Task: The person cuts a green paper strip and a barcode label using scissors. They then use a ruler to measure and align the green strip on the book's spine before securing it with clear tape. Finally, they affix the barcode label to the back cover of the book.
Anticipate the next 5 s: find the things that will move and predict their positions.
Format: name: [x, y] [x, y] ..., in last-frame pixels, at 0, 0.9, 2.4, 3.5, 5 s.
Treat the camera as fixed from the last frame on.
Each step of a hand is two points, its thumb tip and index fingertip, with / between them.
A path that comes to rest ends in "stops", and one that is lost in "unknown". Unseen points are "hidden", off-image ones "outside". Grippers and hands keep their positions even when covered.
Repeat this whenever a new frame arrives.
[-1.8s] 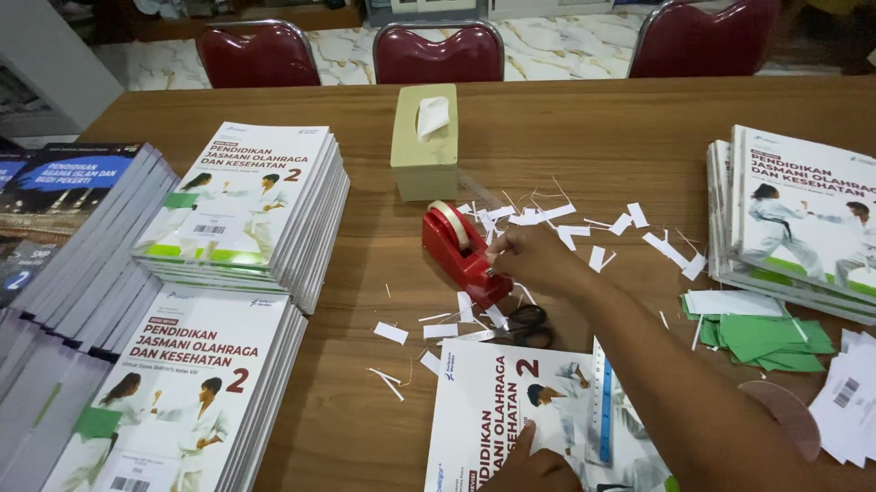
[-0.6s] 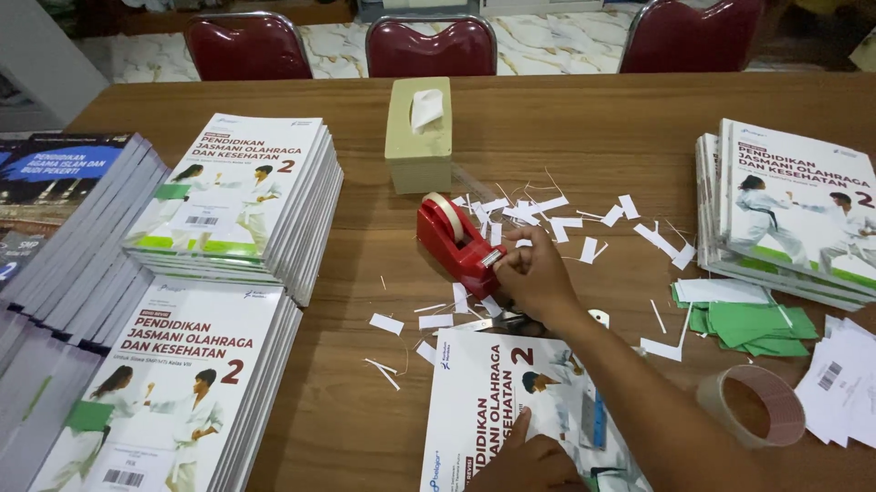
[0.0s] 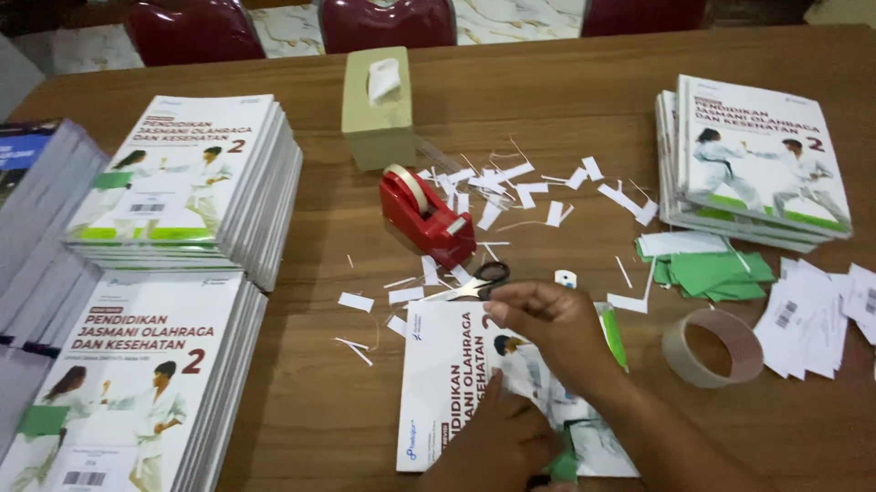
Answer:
green paper strip: [563, 462] outside outside [574, 488] [577, 474]
left hand: [551, 470]/[554, 450] outside/[561, 458] outside/[565, 451] [570, 491]/[565, 452] [575, 481]/[568, 442]
right hand: [497, 316]/[493, 303] [577, 433]/[568, 427] [588, 449]/[582, 447] [586, 454]/[571, 401] [579, 450]/[585, 398]

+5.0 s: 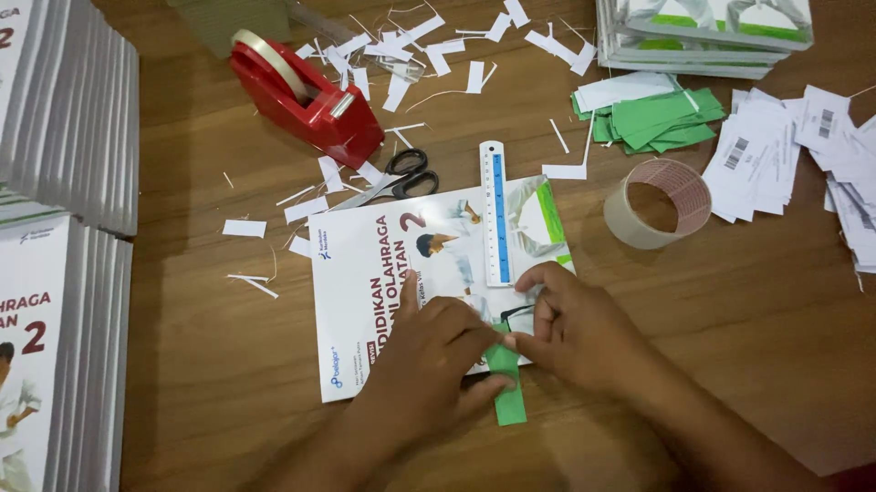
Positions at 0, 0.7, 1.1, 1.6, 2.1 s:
white textbook with karate cover: [445, 283] [445, 283] [446, 290] [452, 304] [483, 395]
white and blue ruler: [495, 215] [495, 215] [462, 179] [447, 186] [478, 261]
wide roll of clear tape: [657, 204] [657, 204] [637, 205] [571, 259] [538, 469]
left hand: [506, 383]/[496, 345] [492, 366]/[489, 313] [488, 307]/[465, 249] [451, 365]/[440, 279] outside/[507, 466]
right hand: [514, 348]/[518, 294] [641, 249]/[664, 212] [637, 254]/[643, 228] [593, 324]/[590, 284] outside/[545, 471]

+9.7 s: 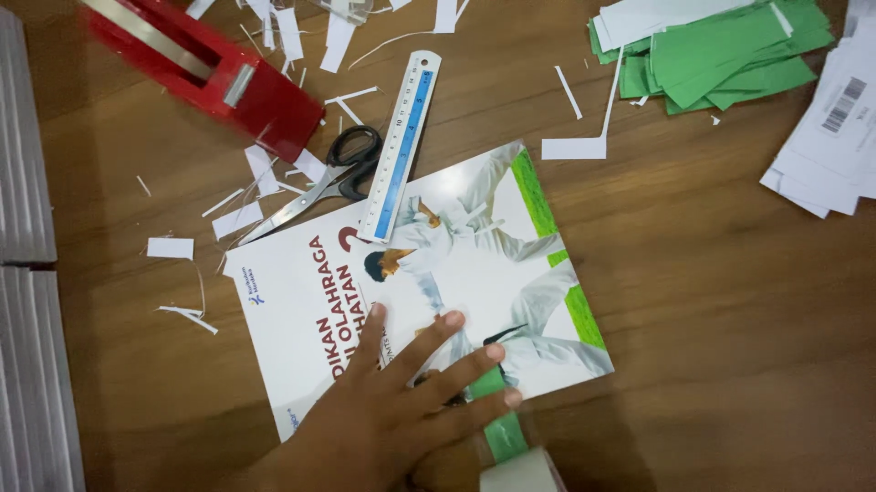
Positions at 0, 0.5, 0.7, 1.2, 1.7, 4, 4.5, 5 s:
white textbook with karate cover: [422, 301] [422, 301] [410, 306] [374, 261] [382, 449] [455, 399] [452, 392] [450, 393]
green paper strip: [498, 417] [486, 401] [486, 401] [432, 340] outside [466, 350] [460, 339] [456, 341]
wide roll of clear tape: hidden [541, 472] outside outside outside hidden hidden hidden
left hand: [433, 446]/[512, 395] [450, 454]/[422, 347] [439, 449]/[411, 364] [353, 388]/[320, 359] unknown

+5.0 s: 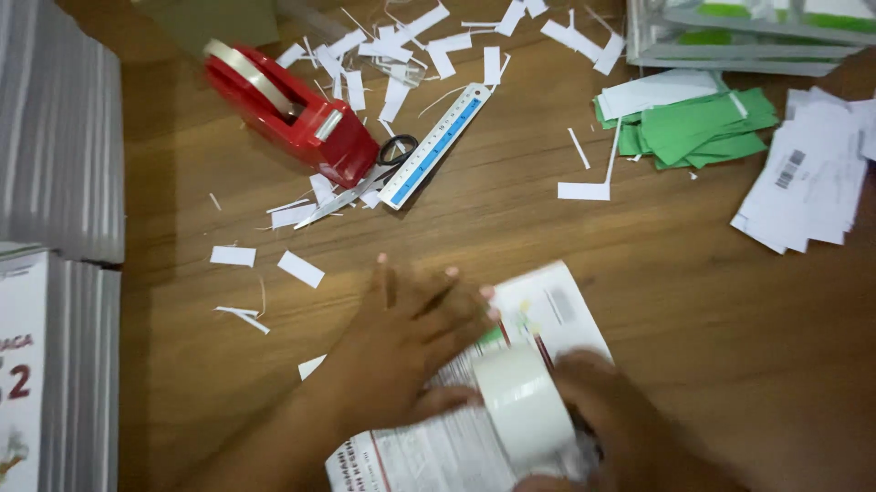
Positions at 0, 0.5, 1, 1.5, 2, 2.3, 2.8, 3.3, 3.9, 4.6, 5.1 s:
white textbook with karate cover: [465, 403] [488, 422] [548, 423] [545, 392] stops
green paper strip: [491, 335] [403, 366] outside outside outside stops
white and blue ruler: [437, 146] [437, 146] [437, 146] [437, 146] [437, 146] [437, 146] [444, 136] [465, 113] [467, 134] stops
wide roll of clear tape: hidden [471, 361] [482, 403] [489, 410] [494, 408] [497, 437] [502, 424] [487, 397] [500, 403] [485, 445] [482, 445]
black-handled scissors: [367, 183] [367, 183] [367, 183] [367, 183] [367, 183] [367, 183] [367, 183] [367, 183] [371, 189] [517, 269] [515, 302]
left hand: [479, 400]/[490, 311] [457, 449]/[393, 360] outside outside outside outside/[500, 444] [478, 435]/[497, 414] [475, 420]/[496, 382] [482, 420]/[500, 390] [490, 443]/[476, 371] outside/[472, 370]

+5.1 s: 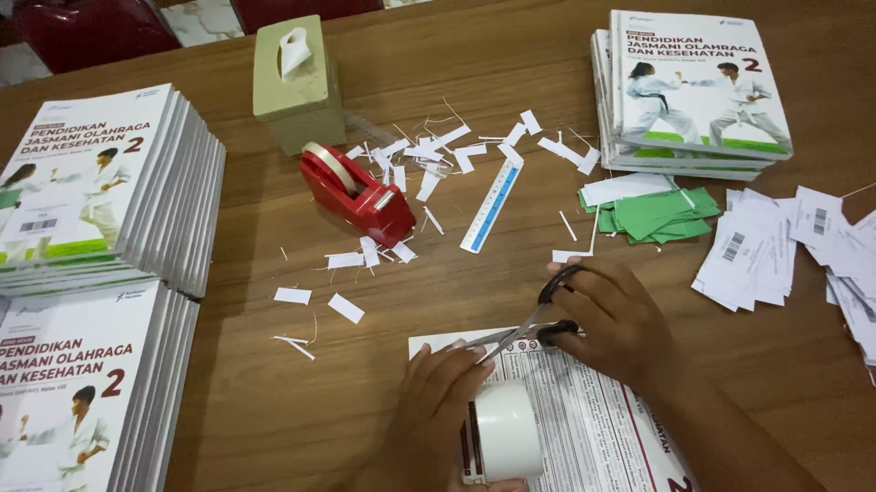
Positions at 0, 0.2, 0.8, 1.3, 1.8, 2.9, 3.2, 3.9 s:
wide roll of clear tape: [504, 430] [503, 430] [507, 432] [507, 433] [506, 420] [507, 405] stops
black-handled scissors: [527, 329] [526, 330] [537, 290] [541, 265] [576, 291] [591, 485] [581, 490] [583, 486]
left hand: [530, 487]/[496, 371] [529, 487]/[493, 373] [524, 487]/[467, 343] [522, 486]/[485, 354] [510, 481]/[499, 389] [513, 450]/[495, 367] stops
right hand: [541, 328]/[550, 300] [536, 332]/[547, 303] [555, 320]/[568, 266] [569, 300]/[582, 248] [585, 352]/[592, 300] outside/[629, 454] outside/[622, 465] outside/[624, 461]

